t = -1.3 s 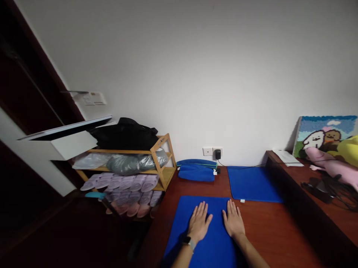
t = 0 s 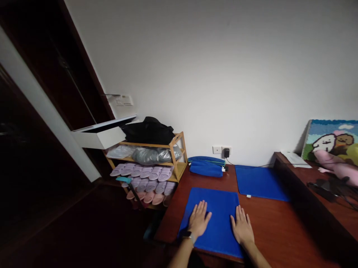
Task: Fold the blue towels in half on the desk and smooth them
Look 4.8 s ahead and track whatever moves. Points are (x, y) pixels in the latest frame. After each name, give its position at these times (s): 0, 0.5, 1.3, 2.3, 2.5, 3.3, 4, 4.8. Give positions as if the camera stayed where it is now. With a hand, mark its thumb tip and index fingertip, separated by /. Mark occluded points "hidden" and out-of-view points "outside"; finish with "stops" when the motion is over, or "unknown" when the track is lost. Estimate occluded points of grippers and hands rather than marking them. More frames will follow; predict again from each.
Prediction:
left hand: (210, 214)/(207, 202) (196, 211)/(192, 200) (191, 231)/(187, 216) (225, 235)/(224, 218) (194, 226)/(192, 212) (189, 231)/(187, 215) (225, 202)/(223, 192) (217, 198)/(215, 188)
right hand: (232, 218)/(238, 208) (233, 227)/(238, 216) (233, 228)/(239, 217) (232, 245)/(236, 231) (232, 245)/(237, 232) (230, 199)/(235, 193) stops

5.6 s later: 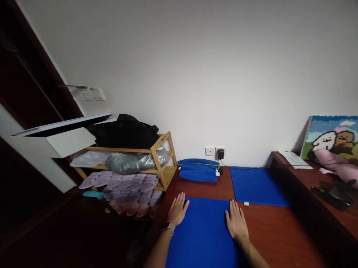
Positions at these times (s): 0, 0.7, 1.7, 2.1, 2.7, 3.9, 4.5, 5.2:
left hand: (187, 202)/(184, 192) (198, 219)/(195, 205) (218, 233)/(216, 214) (200, 233)/(195, 217) (186, 230)/(180, 215) (185, 248)/(179, 228) (218, 260)/(216, 235) (178, 255)/(175, 234)
right hand: (226, 212)/(231, 202) (226, 213)/(231, 203) (229, 232)/(233, 219) (228, 234)/(234, 220) (229, 247)/(234, 230) (232, 255)/(237, 236) outside/(236, 248) outside/(235, 250)

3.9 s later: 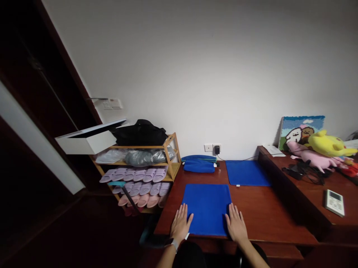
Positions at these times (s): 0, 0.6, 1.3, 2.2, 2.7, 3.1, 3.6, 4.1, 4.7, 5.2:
left hand: (192, 214)/(187, 204) (216, 217)/(214, 204) (188, 219)/(184, 207) (187, 219)/(184, 207) (228, 209)/(225, 199) (194, 206)/(189, 197) (193, 207)/(188, 197) (192, 207)/(188, 197) (211, 199)/(208, 190) (192, 200)/(187, 191)
right hand: (226, 215)/(230, 205) (226, 223)/(229, 212) (226, 225)/(229, 214) (224, 208)/(228, 199) (226, 210)/(227, 200) (225, 209)/(229, 200) (222, 196)/(226, 190) (222, 195)/(227, 189) (223, 197)/(227, 190) (222, 193)/(226, 188)

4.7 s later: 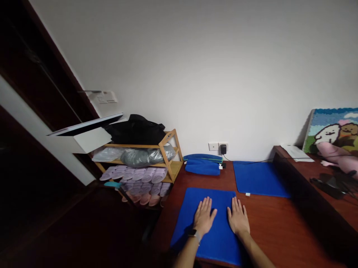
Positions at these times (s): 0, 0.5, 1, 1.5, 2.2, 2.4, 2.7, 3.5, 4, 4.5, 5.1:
left hand: (215, 210)/(211, 198) (192, 209)/(187, 197) (191, 209)/(186, 197) (226, 201)/(224, 191) (195, 196)/(190, 188) (195, 196)/(190, 188) (195, 195)/(190, 188) (200, 200)/(197, 190) (193, 200)/(188, 190) (192, 198)/(189, 190) (228, 198)/(228, 189)
right hand: (228, 208)/(233, 199) (228, 204)/(233, 196) (228, 200)/(232, 192) (228, 202)/(232, 194) (227, 200)/(232, 192) (228, 200)/(232, 192) (228, 204)/(232, 196) (228, 205)/(233, 196) (227, 201)/(232, 192) unknown

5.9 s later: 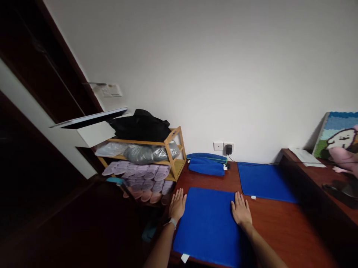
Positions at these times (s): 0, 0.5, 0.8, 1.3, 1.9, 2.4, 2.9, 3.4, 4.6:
left hand: (185, 197)/(184, 189) (232, 226)/(232, 211) (225, 229)/(222, 213) (187, 231)/(184, 216) (233, 257)/(233, 236) (199, 253)/(198, 237) (199, 250)/(197, 235) (211, 244)/(210, 227) (209, 200)/(208, 188)
right hand: (232, 201)/(236, 193) (235, 227)/(237, 213) (234, 224)/(237, 212) (236, 231)/(240, 216) (236, 249)/(237, 232) (236, 249)/(238, 232) (235, 221)/(238, 209) (233, 202)/(237, 193) (234, 203)/(237, 194)

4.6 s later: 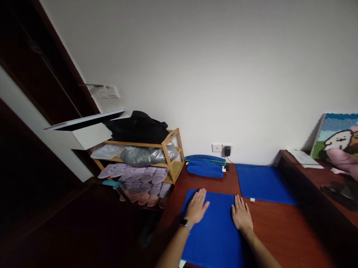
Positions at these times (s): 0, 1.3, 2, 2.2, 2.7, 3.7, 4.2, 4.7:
blue towel with white tag: (264, 184) (264, 184) (264, 184) (264, 184) (264, 184) (264, 184) (264, 184) (273, 211)
left hand: (208, 203)/(206, 191) (233, 237)/(232, 218) (207, 249)/(209, 229) (224, 264)/(225, 241) (192, 261)/(194, 240) unknown
right hand: (233, 206)/(236, 197) (234, 231)/(236, 217) (233, 251)/(236, 232) (234, 267)/(237, 245) outside/(236, 245) (257, 228)/(249, 214) (256, 205)/(256, 196) (262, 248)/(261, 232)

